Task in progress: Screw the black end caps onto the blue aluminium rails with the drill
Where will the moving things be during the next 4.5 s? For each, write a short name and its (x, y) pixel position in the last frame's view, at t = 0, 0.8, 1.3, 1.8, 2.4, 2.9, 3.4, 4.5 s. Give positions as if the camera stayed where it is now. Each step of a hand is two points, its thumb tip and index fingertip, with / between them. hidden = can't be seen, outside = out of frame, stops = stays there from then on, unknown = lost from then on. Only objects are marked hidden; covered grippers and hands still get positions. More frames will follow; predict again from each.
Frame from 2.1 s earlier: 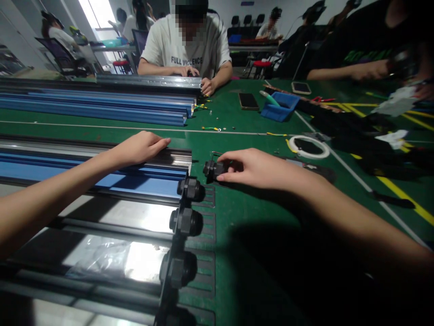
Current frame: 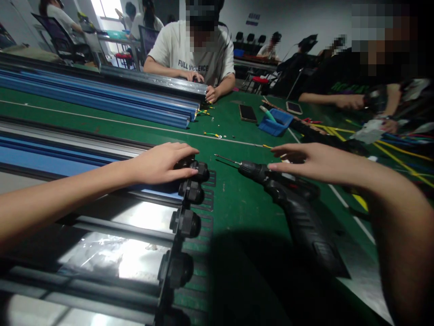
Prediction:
right hand: (271, 166)/(272, 154) (255, 189)/(254, 170) (249, 180)/(249, 164) (283, 161)/(281, 160) unknown

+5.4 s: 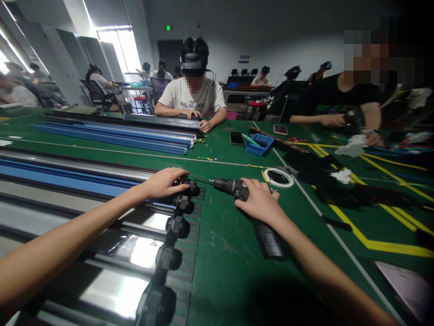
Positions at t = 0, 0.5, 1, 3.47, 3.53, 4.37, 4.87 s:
left hand: (188, 187)/(190, 176) (188, 187)/(190, 175) (187, 187)/(190, 175) (192, 174)/(197, 147) (192, 174)/(196, 155) (183, 177)/(179, 179) (183, 177)/(179, 178)

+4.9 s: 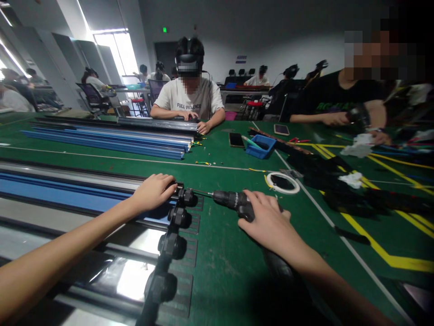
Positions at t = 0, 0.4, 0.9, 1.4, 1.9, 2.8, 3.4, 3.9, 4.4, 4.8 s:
black cordless drill: (254, 206) (255, 209) (254, 208) (253, 208) (252, 208) (253, 206) (255, 207) (268, 200) (270, 181) (303, 196)
left hand: (178, 186)/(174, 187) (178, 186)/(175, 186) (178, 186)/(174, 186) (177, 186)/(174, 186) (173, 186)/(176, 184) (173, 187)/(176, 185) (174, 187)/(176, 185) (173, 186)/(176, 185) (174, 186)/(175, 186) (193, 188)/(191, 186)
right hand: (244, 216)/(244, 193) (245, 217)/(244, 192) (245, 217)/(244, 193) (245, 217)/(244, 193) (245, 216)/(242, 193) (243, 214)/(242, 193) (252, 226)/(268, 237) (264, 212)/(269, 219) (269, 193)/(252, 183) (276, 214)/(272, 194)

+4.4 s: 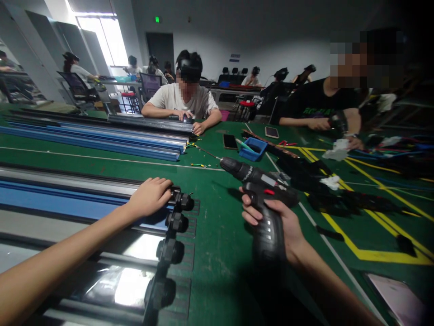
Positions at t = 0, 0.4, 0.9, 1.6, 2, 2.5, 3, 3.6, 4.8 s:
black cordless drill: (264, 188) (294, 204) (273, 213) (250, 223) (247, 224) (246, 223) (246, 223) (248, 223) (257, 207)
left hand: (171, 190)/(171, 190) (190, 192)/(187, 189) (194, 189)/(193, 190) (173, 188)/(171, 186) (173, 189)/(172, 187) (172, 189)/(172, 189) (172, 189)/(172, 189) (174, 193)/(174, 192) (181, 199)/(176, 195)
right hand: (264, 201)/(248, 190) (269, 220)/(266, 201) unknown

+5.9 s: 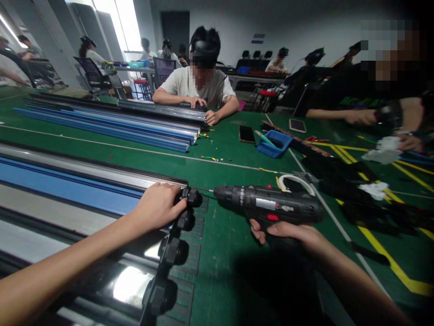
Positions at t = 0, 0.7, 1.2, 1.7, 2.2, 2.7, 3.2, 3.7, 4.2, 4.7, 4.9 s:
black cordless drill: (275, 210) (275, 210) (274, 205) (273, 205) (273, 205) (272, 206) (271, 206) (270, 205) (268, 206) (265, 206) (264, 205)
right hand: (268, 227)/(255, 225) (267, 226)/(256, 225) (267, 219)/(258, 219) (266, 222)/(257, 221) (264, 222)/(256, 222) (263, 222)/(258, 226) (263, 222)/(257, 225) (262, 222)/(257, 224) (261, 221)/(253, 219) (261, 221)/(249, 216) (261, 220)/(248, 214)

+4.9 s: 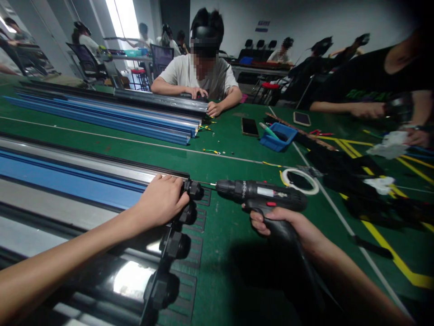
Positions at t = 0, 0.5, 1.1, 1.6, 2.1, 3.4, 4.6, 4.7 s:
black cordless drill: (269, 199) (268, 200) (277, 203) (299, 194) (301, 185) (281, 181) (258, 187) (259, 187)
left hand: (187, 191)/(179, 193) (187, 192)/(179, 193) (187, 192)/(178, 195) (188, 192)/(178, 195) (186, 185)/(178, 192) (247, 186)/(241, 188) (184, 159)/(184, 157) (184, 160)/(184, 157)
right hand: (267, 214)/(252, 208) (267, 213)/(250, 208) (278, 215)/(257, 204) (299, 199)/(286, 183) (297, 186)/(287, 175) (277, 180)/(264, 171) (257, 197)/(237, 186) (258, 197)/(237, 186)

